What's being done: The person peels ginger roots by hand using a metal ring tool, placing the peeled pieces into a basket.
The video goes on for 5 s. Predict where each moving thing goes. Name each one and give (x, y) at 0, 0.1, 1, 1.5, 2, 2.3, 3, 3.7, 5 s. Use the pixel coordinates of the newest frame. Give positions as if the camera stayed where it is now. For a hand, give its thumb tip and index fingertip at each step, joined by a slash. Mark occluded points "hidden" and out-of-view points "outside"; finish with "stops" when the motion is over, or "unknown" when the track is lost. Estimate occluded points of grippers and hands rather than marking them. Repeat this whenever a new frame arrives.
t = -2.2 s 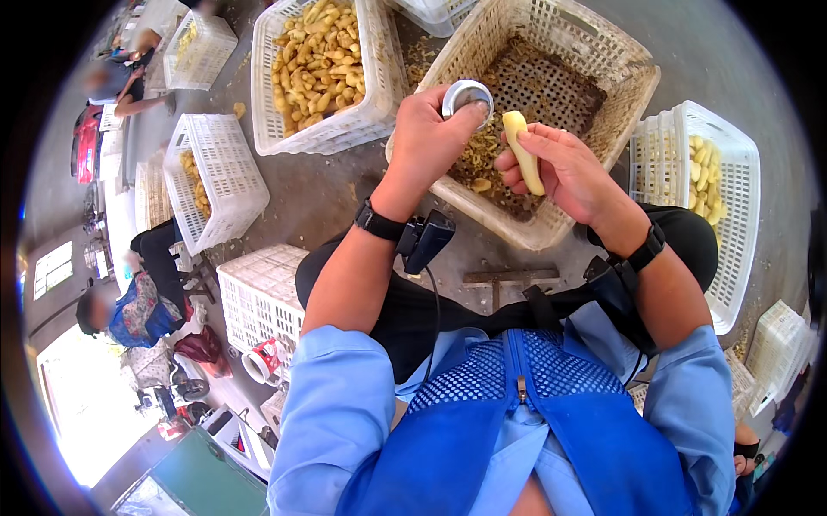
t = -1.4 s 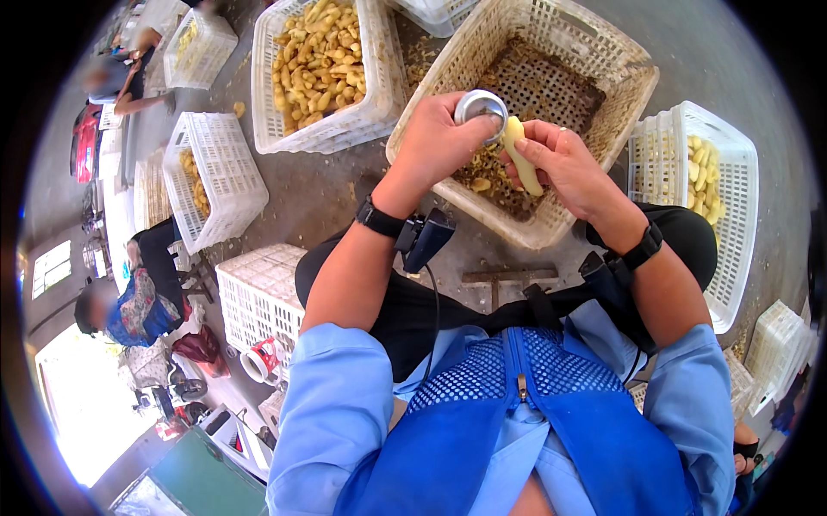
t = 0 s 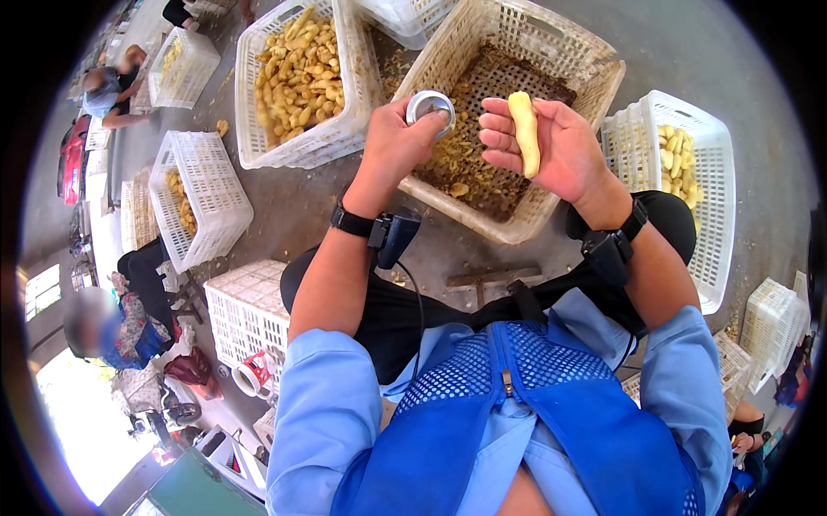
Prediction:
metal ring peeler: (430, 114) (433, 113) (477, 128) (432, 103) (445, 104) (430, 100) (432, 106) (413, 109) (403, 120)
slender curved ginger root: (525, 133) (528, 133) (537, 104) (491, 127) (496, 131) (492, 136) (487, 146) (482, 148) (452, 154)
left hand: (444, 115)/(444, 116) (445, 116)/(445, 115) (490, 128)/(508, 123) (442, 101)/(451, 98) (453, 109)/(441, 111) (443, 103)/(446, 104) (447, 108)/(446, 108) (430, 108)/(434, 110) (420, 123)/(414, 120)
right hand: (536, 102)/(486, 104) (539, 95)/(491, 105) (560, 71)/(531, 70) (495, 131)/(493, 120) (491, 142)/(495, 129) (491, 145)/(491, 133) (488, 156)/(486, 142) (479, 164)/(483, 141) (466, 153)/(465, 156)

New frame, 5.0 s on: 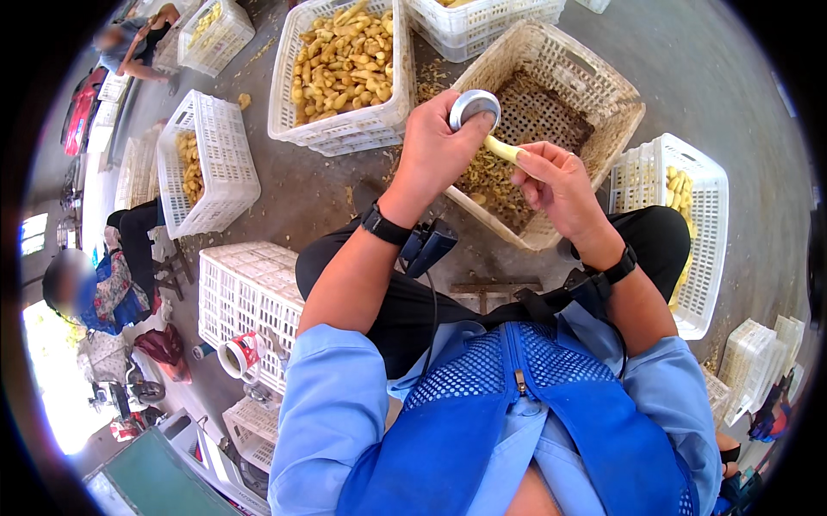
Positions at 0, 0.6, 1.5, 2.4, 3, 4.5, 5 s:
metal ring peeler: (474, 112) (480, 110) (498, 115) (502, 111) (341, 76) (359, 101) (395, 51)
slender curved ginger root: (509, 152) (524, 159) (544, 161) hidden hidden hidden hidden
left hand: (491, 118)/(482, 114) (494, 113)/(495, 108) (514, 119)/(510, 115) (518, 118)/(512, 112) (350, 75)/(348, 75) (367, 101)/(364, 105) (404, 47)/(414, 50)
right hand: (523, 153)/(518, 157) (538, 144)/(512, 166) (564, 149)/(532, 179) (730, 195)/(725, 188) (640, 102)/(630, 94) (573, 132)/(567, 122) (548, 140)/(540, 132)

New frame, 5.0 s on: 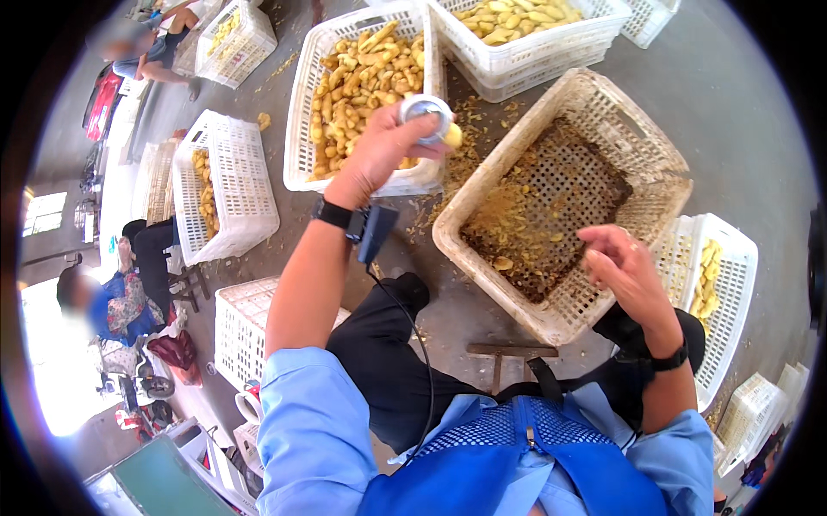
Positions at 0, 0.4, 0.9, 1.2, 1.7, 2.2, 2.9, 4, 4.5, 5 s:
metal ring peeler: (425, 119) (579, 279) (588, 286) (573, 250) (586, 245) (576, 218) (542, 185) (558, 182) (497, 173) (507, 174)
tapered ginger root with knobby end: (448, 134) (587, 208) (623, 254) (600, 235) (595, 264) (592, 251) (597, 247) (572, 262) (578, 251) (591, 251)
left hand: (437, 117)/(449, 116) (580, 287)/(607, 258) (605, 297)/(624, 267) (589, 255)/(596, 236) (598, 255)/(589, 243) (594, 233)/(585, 220) (555, 192)/(549, 184) (571, 189)/(562, 186) (519, 181)/(515, 176) (531, 183)/(524, 177)
right hand: (591, 257)/(583, 239) (599, 256)/(580, 216) (609, 283)/(593, 252) (587, 275)/(581, 230) (574, 274)/(574, 252) (577, 274)/(575, 260) (588, 279)/(588, 271) (577, 281)/(565, 262) (587, 269)/(580, 266) (605, 262)/(596, 268)

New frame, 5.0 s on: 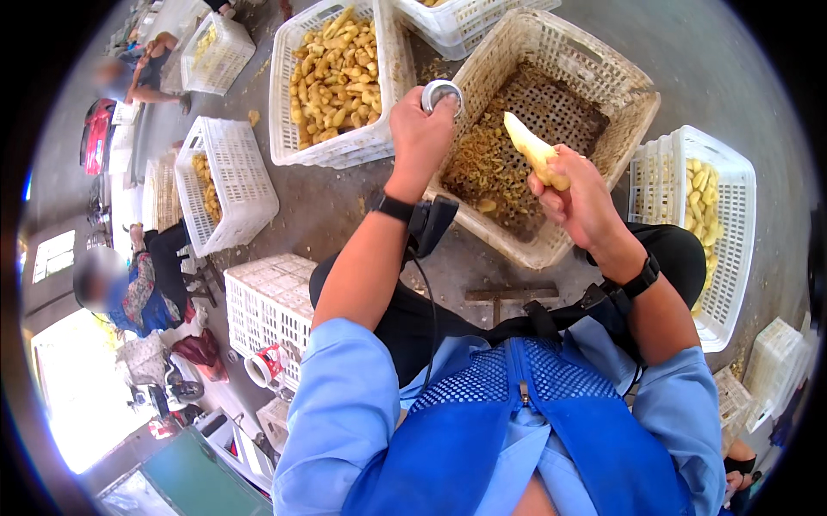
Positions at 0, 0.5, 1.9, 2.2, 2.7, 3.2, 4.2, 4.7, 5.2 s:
metal ring peeler: (442, 99) (457, 94) (451, 106) (502, 129) (517, 137) (496, 128) (508, 143) (472, 117) (464, 113)
tapered ginger root with knobby end: (535, 151) (536, 147) (530, 146) (532, 159) (544, 174) (537, 162) (538, 176) (537, 156) (525, 155)
left hand: (465, 102)/(460, 100) (472, 90)/(472, 89) (471, 112)/(467, 107) (516, 133)/(508, 127) (528, 140)/(528, 135) (513, 132)/(506, 122) (524, 149)/(516, 147) (484, 114)/(481, 112) (476, 105)/(478, 110)
right hand: (552, 158)/(546, 167) (561, 154)/(533, 164) (531, 169)/(524, 161) (530, 172)/(523, 170) (545, 156)/(539, 169) (548, 153)/(524, 162) (549, 156)/(536, 175) (558, 144)/(536, 162) (542, 153)/(536, 167)

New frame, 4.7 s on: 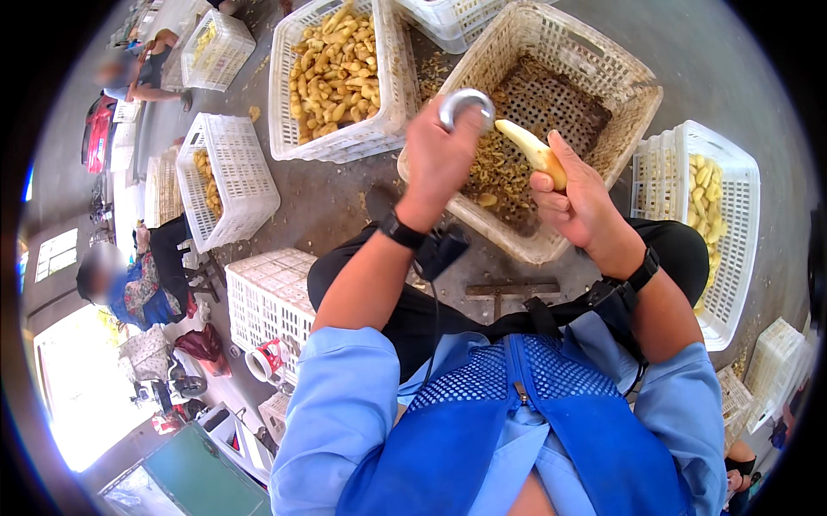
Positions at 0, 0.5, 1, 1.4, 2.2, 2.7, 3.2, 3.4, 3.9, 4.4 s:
metal ring peeler: (467, 111) (457, 107) (455, 115) (469, 106) (464, 107) (474, 117) (477, 110) (471, 111) (501, 117) (500, 107)
tapered ginger root with knobby end: (534, 151) (520, 149) (514, 152) (521, 149) (516, 150) (531, 148) (528, 153) (517, 168) (554, 136) (547, 138)
left hand: (478, 108)/(476, 106) (470, 99)/(472, 105) (467, 107)/(467, 110) (484, 102)/(479, 105) (481, 106)/(478, 104) (491, 118)/(483, 117) (493, 115)/(484, 114) (486, 111)/(479, 112) (514, 115)/(505, 116) (514, 112)/(510, 109)
right hand: (554, 138)/(532, 157) (538, 147)/(532, 162) (520, 166)/(529, 159) (526, 163)/(533, 162) (517, 167)/(535, 156) (549, 139)/(549, 157) (544, 142)/(539, 160) (527, 154)/(522, 170) (532, 155)/(523, 143) (552, 151)/(529, 154)

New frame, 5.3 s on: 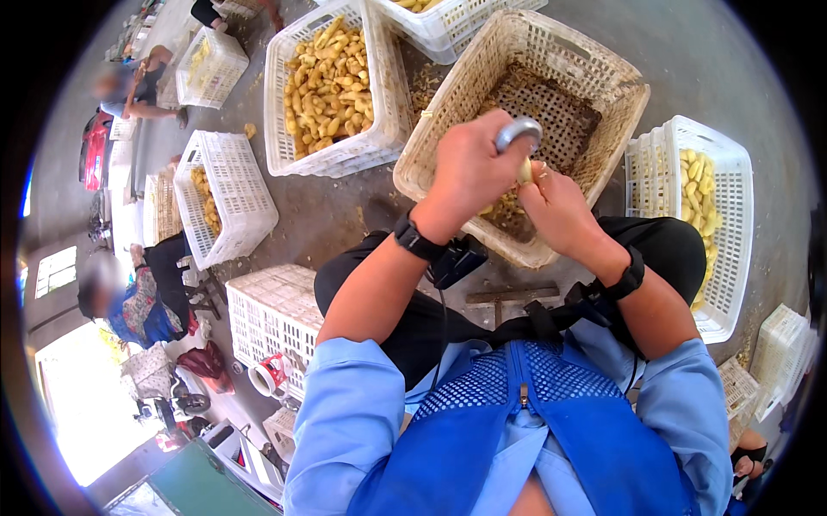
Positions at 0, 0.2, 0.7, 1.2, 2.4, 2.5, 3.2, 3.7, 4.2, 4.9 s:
metal ring peeler: (519, 135) (447, 102) (446, 104) (492, 129) (495, 119) (499, 114) (463, 112) (507, 135) (490, 124) (438, 102)
tapered ginger root with knobby end: (525, 172) (504, 167) (509, 159) (518, 155) (506, 180) (509, 177) (514, 154) (521, 154) (524, 159) (528, 154)
left hand: (527, 140)/(518, 135) (463, 103)/(451, 105) (459, 106)/(449, 112) (505, 132)/(496, 129) (505, 117)/(509, 121) (510, 114)/(511, 118) (474, 114)/(466, 114) (516, 138)/(508, 131) (502, 129)/(496, 124) (463, 106)/(458, 101)
right hand: (525, 184)/(527, 187) (516, 194)/(525, 189) (520, 185)/(529, 185) (526, 175)/(525, 191) (514, 192)/(503, 195) (516, 189)/(507, 193) (523, 156)/(516, 168) (521, 163)/(520, 176) (535, 166)/(517, 172) (548, 159)/(517, 167)

